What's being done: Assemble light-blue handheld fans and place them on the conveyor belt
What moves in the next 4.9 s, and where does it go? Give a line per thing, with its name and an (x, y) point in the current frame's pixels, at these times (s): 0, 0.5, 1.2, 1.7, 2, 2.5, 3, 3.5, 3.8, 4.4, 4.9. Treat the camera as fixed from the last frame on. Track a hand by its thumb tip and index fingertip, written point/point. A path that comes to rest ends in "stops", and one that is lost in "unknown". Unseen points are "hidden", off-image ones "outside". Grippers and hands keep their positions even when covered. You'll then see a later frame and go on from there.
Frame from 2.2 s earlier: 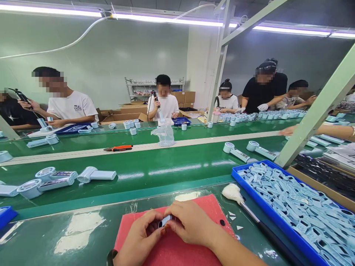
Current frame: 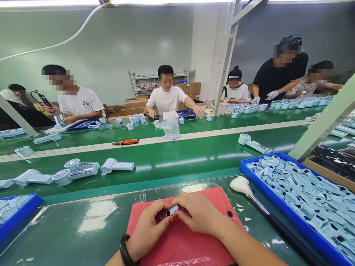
light-blue handheld fan: (118, 166) (118, 166) (126, 172) (165, 225) (166, 223) (172, 232) (174, 234) (185, 157) (179, 149) (185, 151) (185, 151)
light-blue handheld fan: (75, 174) (75, 174) (75, 174) (75, 174) (75, 174) (75, 174) (75, 174) (93, 168) (98, 166) (104, 164) (158, 192)
small light-blue cover plate with black oval: (172, 211) (176, 207) (177, 200) (169, 211) (168, 214) (173, 228) (171, 228) hidden hidden hidden hidden
small light-blue cover plate with black oval: hidden hidden hidden hidden hidden hidden hidden hidden hidden (214, 214) (206, 211)
left hand: (174, 217)/(176, 214) (155, 191)/(158, 182) (124, 180)/(125, 176) (164, 224)/(164, 211) (164, 218)/(166, 217) (166, 235)/(170, 226) (168, 233)/(170, 227) (177, 148)/(175, 153) (164, 151)/(174, 148) (101, 163)/(106, 163) (150, 195)/(157, 186)
right hand: (178, 214)/(172, 211) (180, 207)/(175, 206) (183, 199)/(178, 199) (174, 215)/(171, 213) (172, 213)/(172, 216) (173, 233)/(165, 222) (172, 232)/(164, 223) (278, 183)/(267, 178) (263, 173)/(255, 170) (216, 209)/(214, 210) (214, 217)/(209, 215)

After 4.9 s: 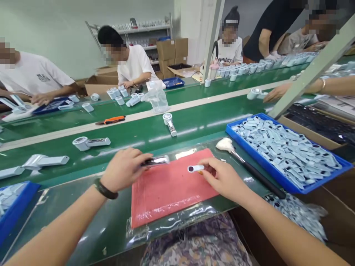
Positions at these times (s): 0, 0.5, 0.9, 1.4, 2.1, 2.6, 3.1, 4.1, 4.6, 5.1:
light-blue handheld fan: (151, 161) (169, 174) (177, 180) (179, 190) (169, 122) (182, 121) stops
light-blue handheld fan: (92, 143) (92, 143) (92, 143) (92, 143) (92, 143) (105, 140) (153, 168) (170, 177) (183, 186) (185, 186)
small light-blue cover plate with black oval: (195, 168) (174, 173) (179, 178) (177, 187) hidden hidden hidden hidden hidden hidden
small light-blue cover plate with black oval: hidden hidden hidden hidden hidden (202, 157) (191, 181) (171, 177) (178, 184) (177, 186)
left hand: (145, 165)/(151, 157) (172, 174)/(174, 174) (173, 185)/(173, 186) (174, 189)/(177, 183) (157, 124)/(164, 123) (102, 140)/(102, 144) (146, 172)/(144, 165) (169, 180)/(171, 180) (174, 191)/(176, 185) (175, 190)/(176, 184)
right hand: (201, 171)/(197, 171) (178, 175)/(178, 176) (179, 188)/(172, 172) (181, 190)/(173, 179) (246, 134)/(238, 129) (206, 159)/(200, 157) (192, 187)/(188, 179) (176, 177)/(171, 172) (178, 190)/(170, 181) (179, 189)/(170, 180)

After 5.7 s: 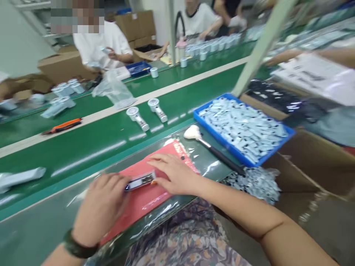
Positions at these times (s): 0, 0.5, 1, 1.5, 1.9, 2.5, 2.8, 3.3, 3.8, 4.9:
light-blue handheld fan: (136, 183) (114, 125) (118, 127) stops
light-blue handheld fan: (20, 179) (20, 176) (20, 173) (133, 185) (127, 189) (126, 190) (123, 192) (137, 201) (133, 200) (127, 190)
small light-blue cover plate with black oval: hidden hidden hidden (163, 164) (171, 170) (141, 176) (136, 184) (145, 192) (141, 191) (139, 183)
left hand: (129, 185)/(133, 177) (102, 134)/(113, 123) (21, 167)/(28, 170) (132, 186)/(134, 176) (128, 191)/(133, 180) (134, 190)/(133, 177) (130, 186)/(135, 184) (138, 203)/(140, 193) (136, 198)/(140, 190) (132, 188)/(134, 185)
right hand: (157, 177)/(149, 161) (213, 117)/(214, 116) (215, 118)/(217, 121) (168, 154)/(164, 154) (171, 158)/(167, 155) (148, 174)/(142, 173) (140, 178)/(140, 180) (147, 196)/(138, 187) (147, 186)/(138, 184) (144, 184)/(141, 183)

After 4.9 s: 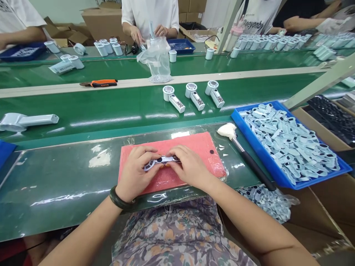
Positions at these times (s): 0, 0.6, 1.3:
light-blue handheld fan: (158, 162) (159, 163) (163, 154)
left hand: (160, 162)/(161, 159) (161, 164)/(162, 160) (150, 164)/(139, 145)
right hand: (169, 162)/(166, 159) (173, 162)/(169, 158) (179, 165)/(172, 155)

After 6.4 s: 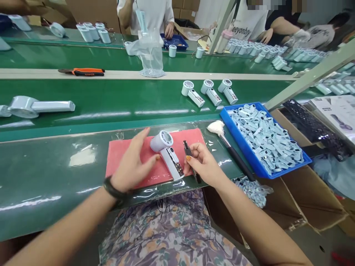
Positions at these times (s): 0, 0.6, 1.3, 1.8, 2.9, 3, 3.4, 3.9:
light-blue handheld fan: (168, 154) (169, 144) (165, 150) (166, 151) (168, 150) (169, 150) (170, 152) (177, 154)
small light-blue cover plate with black oval: hidden hidden (159, 158) (160, 159) (163, 159) (164, 159) (164, 160) (170, 161)
black pen: (191, 160) (199, 161) (172, 159) (172, 160) (173, 161) (173, 160) (173, 159) (174, 170)
left hand: (162, 156)/(153, 130) (165, 162)/(166, 145) (161, 163)/(159, 141) (160, 164)/(160, 141) (164, 165)/(160, 140) (165, 166)/(161, 141) (166, 168)/(164, 143) (172, 169)/(169, 144)
right hand: (183, 158)/(187, 152) (196, 149)/(185, 150) (169, 159)/(169, 166) (170, 162)/(175, 172) (172, 161)/(175, 170) (171, 160)/(175, 169) (173, 161)/(176, 170) (174, 174)/(171, 178)

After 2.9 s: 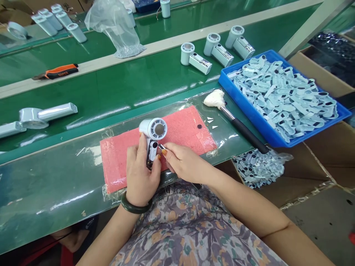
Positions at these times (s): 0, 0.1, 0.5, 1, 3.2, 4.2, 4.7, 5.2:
light-blue handheld fan: (153, 140) (153, 140) (154, 142) (161, 144) hidden (142, 131) (144, 134) (146, 134)
small light-blue cover plate with black oval: (153, 150) (154, 150) (152, 152) (159, 151) hidden (139, 137) (145, 137) (147, 138)
black pen: (164, 150) (164, 149) (163, 149) (164, 161) outside (166, 149) (180, 100) (157, 107)
left hand: (156, 156)/(143, 131) (158, 157)/(144, 132) (158, 159)/(148, 133) (164, 160)/(154, 134) unknown
right hand: (163, 151)/(168, 160) (162, 150)/(167, 159) (162, 151)/(169, 159) (162, 166)/(163, 169) outside (182, 146)/(179, 122) (210, 51)/(195, 68) (169, 62)/(162, 78)

